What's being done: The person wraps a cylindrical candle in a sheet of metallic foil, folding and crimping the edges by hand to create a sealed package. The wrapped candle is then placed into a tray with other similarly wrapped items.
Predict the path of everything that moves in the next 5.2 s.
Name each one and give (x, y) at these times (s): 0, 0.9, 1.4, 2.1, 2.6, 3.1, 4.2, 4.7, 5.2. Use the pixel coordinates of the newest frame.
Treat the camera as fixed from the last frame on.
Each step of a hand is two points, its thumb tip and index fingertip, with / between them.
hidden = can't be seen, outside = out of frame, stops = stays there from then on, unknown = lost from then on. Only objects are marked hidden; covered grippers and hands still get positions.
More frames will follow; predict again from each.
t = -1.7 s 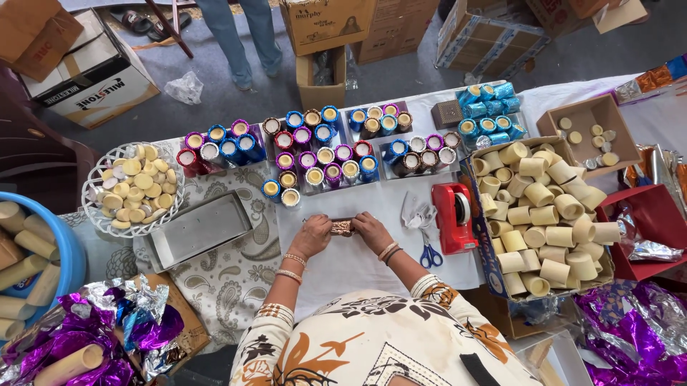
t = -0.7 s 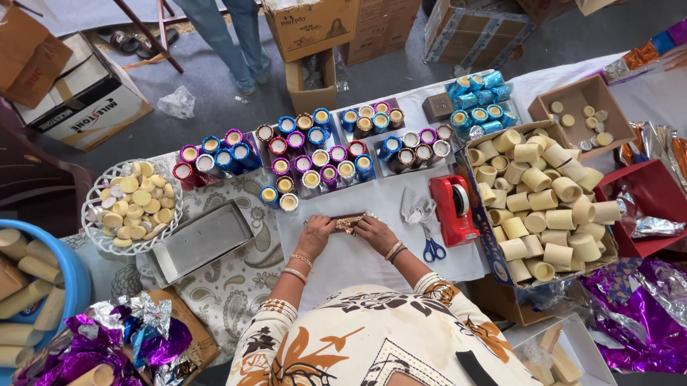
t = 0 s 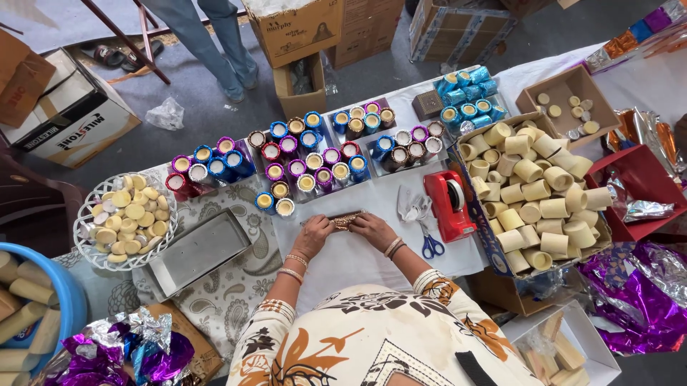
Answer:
left hand: (327, 229)/(330, 228) (321, 243)/(328, 225) (335, 229)/(344, 218) (338, 233)/(346, 218) (335, 230)/(346, 215) (334, 230)/(344, 217) stops
right hand: (359, 230)/(352, 227) (361, 234)/(347, 222) (360, 233)/(350, 220) (368, 239)/(355, 221) (461, 236)/(462, 230) (460, 221)/(464, 219) (449, 251)/(449, 253) (354, 225)/(355, 226) (349, 220)/(351, 218)

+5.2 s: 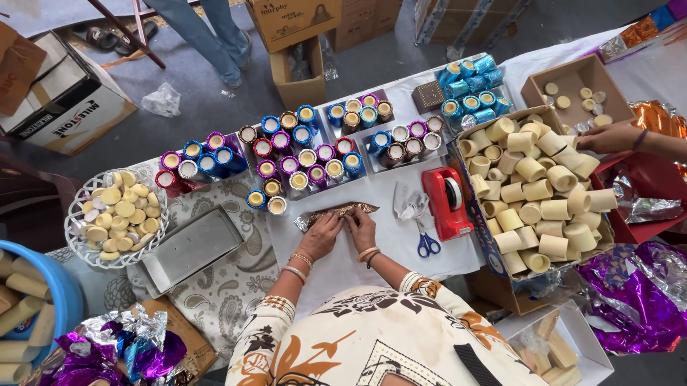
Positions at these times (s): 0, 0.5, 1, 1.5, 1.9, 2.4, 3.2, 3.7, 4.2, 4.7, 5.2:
candle in brown patterned foil: (337, 214) (337, 215) (338, 214) (337, 213) (343, 216) (352, 214) (353, 220) stops
left hand: (334, 232)/(342, 218) (333, 236)/(342, 222) (333, 236)/(341, 222) (345, 223)/(346, 204) (346, 225)/(345, 207) (353, 230)/(343, 207) (350, 219)/(347, 208) stops
right hand: (346, 216)/(348, 215) (345, 217)/(352, 209) (349, 220)/(352, 207) (374, 230)/(384, 221) (362, 233)/(361, 224) (360, 223)/(361, 206) (363, 224)/(357, 207) (359, 223)/(359, 206) (358, 225)/(360, 210) stops

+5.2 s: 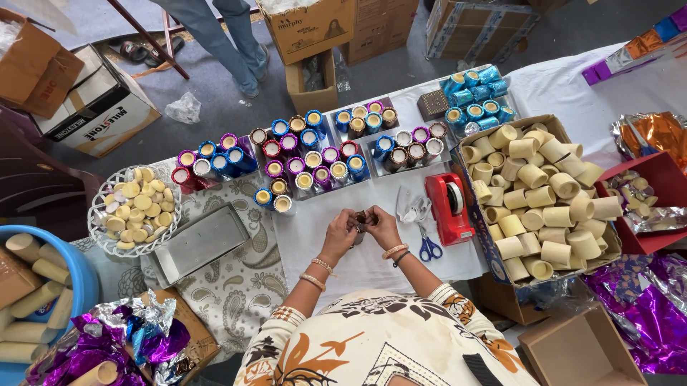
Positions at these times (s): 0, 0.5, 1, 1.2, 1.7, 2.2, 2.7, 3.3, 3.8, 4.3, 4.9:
left hand: (352, 225)/(352, 214) (356, 231)/(356, 218) (354, 234)/(357, 223) (352, 234)/(356, 223) (351, 238)/(349, 219) (352, 237)/(357, 225) (349, 234)/(357, 229) (350, 235)/(356, 230) (347, 239)/(359, 232) (347, 238)/(358, 227) (349, 238)/(357, 222)
right hand: (360, 225)/(365, 218) (361, 227)/(365, 220) (361, 231)/(362, 226) (360, 233)/(359, 222) (360, 233)/(353, 225) (362, 236)/(356, 233) (357, 242)/(356, 234) (365, 251)/(354, 242) (370, 246)/(362, 237) (368, 235)/(360, 225) (362, 240)/(358, 234)

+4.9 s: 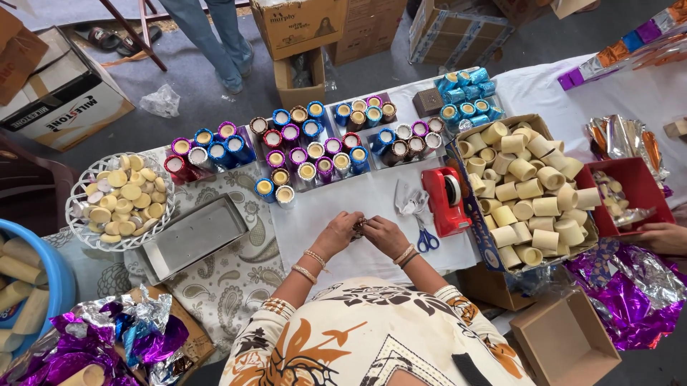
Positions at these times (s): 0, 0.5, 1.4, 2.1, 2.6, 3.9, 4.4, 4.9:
candle in brown patterned foil: (360, 227) (362, 226) (362, 226) (362, 227) (362, 226) (359, 204) stops
left hand: (353, 232)/(362, 216) (355, 233)/(362, 226) (355, 235)/(360, 230) (356, 233)/(358, 230) (354, 238)/(360, 231) (359, 215)/(360, 206) stops
right hand: (365, 234)/(361, 229) (364, 243)/(361, 231) (365, 242)/(360, 233) (364, 235)/(363, 227) (369, 243)/(361, 232) (368, 213)/(365, 198) (366, 215)/(365, 208) (363, 213)/(367, 207)

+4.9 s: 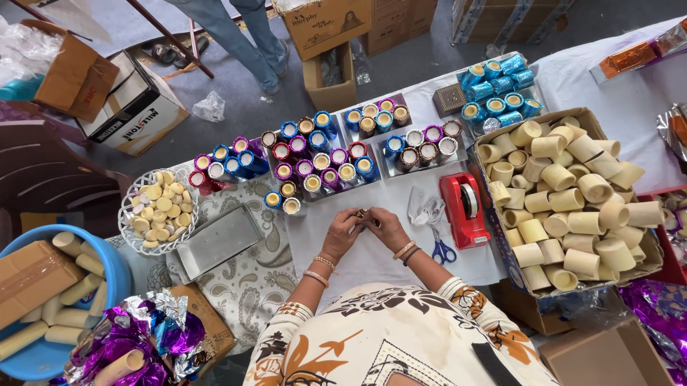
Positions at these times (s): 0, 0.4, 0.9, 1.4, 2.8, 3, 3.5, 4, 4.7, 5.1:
right hand: (364, 224)/(367, 218) (369, 223)/(366, 215) (365, 227)/(359, 217) (370, 234)/(362, 223) (494, 229)/(495, 224) (483, 223)/(487, 219) (483, 224)/(488, 225) (485, 235)/(494, 235) (420, 243)/(420, 241) (371, 223)/(371, 222)

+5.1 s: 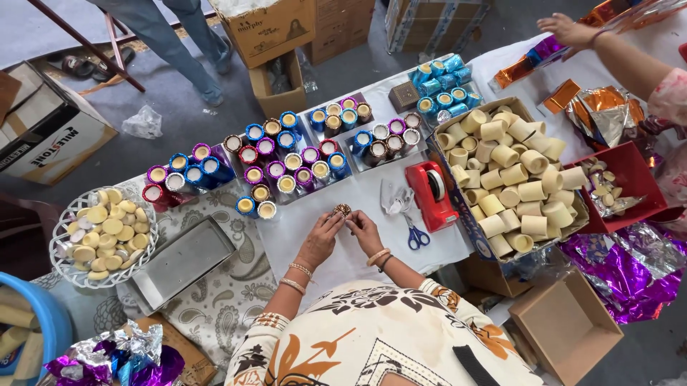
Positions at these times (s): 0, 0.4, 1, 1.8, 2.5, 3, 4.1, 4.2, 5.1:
candle in brown patterned foil: (342, 212) (342, 213) (342, 216) (342, 217) (340, 215) (346, 221) (339, 231) (340, 229) (342, 227)
left hand: (329, 235)/(343, 217) (332, 235)/(343, 220) (333, 236)/(340, 215) (332, 236)/(341, 215) (346, 224)/(342, 200) (332, 230)/(326, 215) (342, 241)/(340, 217) (343, 241)/(340, 217) (334, 231)/(337, 220)
right hand: (346, 222)/(346, 221) (346, 221)/(347, 217) (347, 222)/(348, 217) (347, 226)/(346, 219) (366, 235)/(369, 223) (357, 227)/(361, 203) (344, 228)/(345, 222) (344, 221)/(345, 217) (342, 234)/(340, 219)

